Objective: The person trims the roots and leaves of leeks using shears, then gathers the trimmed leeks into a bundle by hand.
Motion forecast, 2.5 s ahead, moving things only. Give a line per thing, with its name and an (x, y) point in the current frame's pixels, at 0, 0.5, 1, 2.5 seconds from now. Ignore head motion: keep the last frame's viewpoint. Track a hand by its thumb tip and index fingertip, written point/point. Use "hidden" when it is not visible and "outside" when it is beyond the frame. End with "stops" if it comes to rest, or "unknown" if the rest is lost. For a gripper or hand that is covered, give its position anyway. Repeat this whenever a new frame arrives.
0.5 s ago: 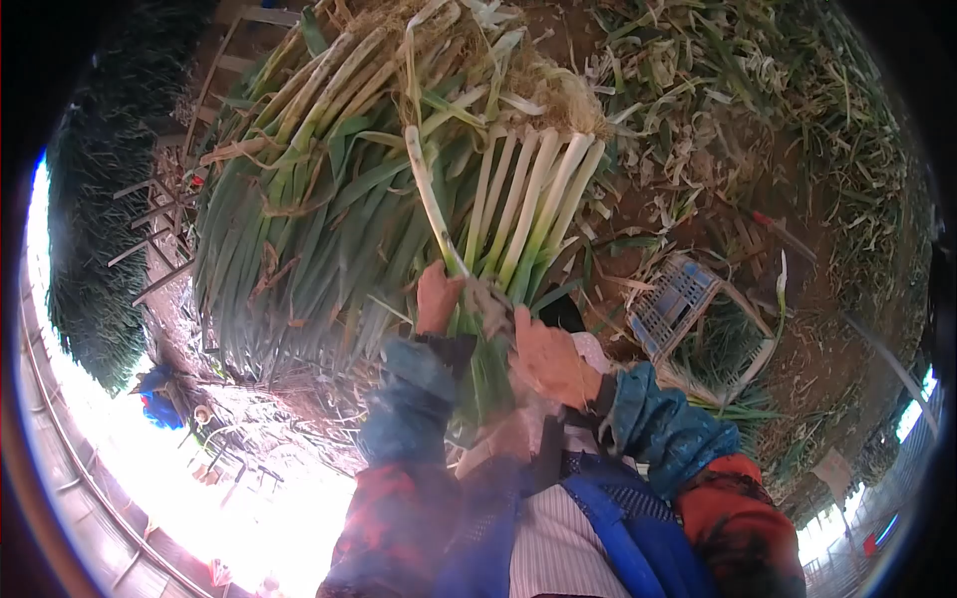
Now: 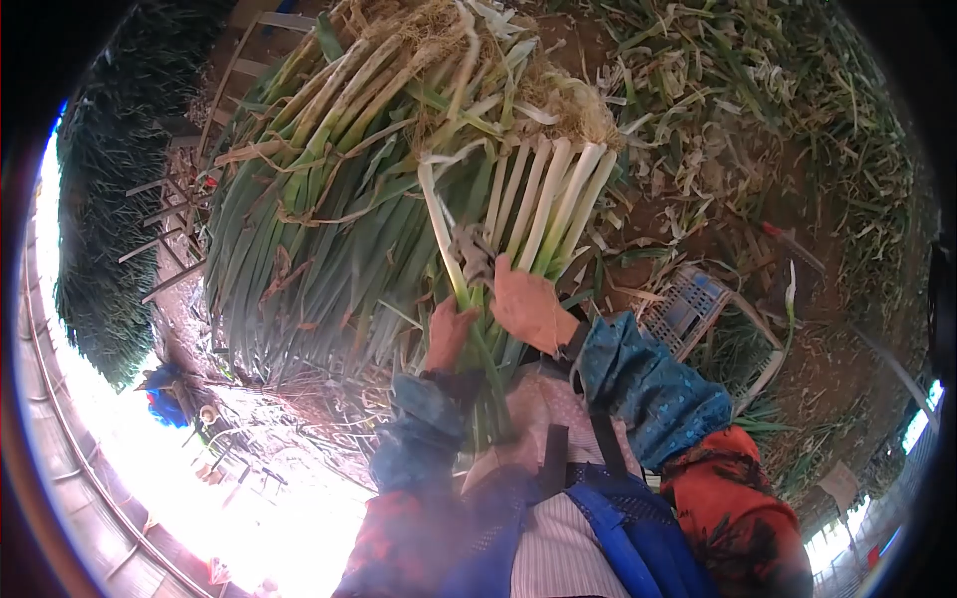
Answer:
shears with wrapped handles: (474, 254) (546, 252) (489, 181) (505, 266)
trimmed white-stalked leek: (455, 274) (527, 260) hidden hidden
left hand: (476, 311)/(466, 305) (525, 300)/(515, 292) (398, 176)/(404, 164) (403, 242)/(396, 231)
right hand: (501, 292)/(510, 274) (567, 292)/(575, 273) (499, 234)/(511, 214) (521, 318)/(535, 283)

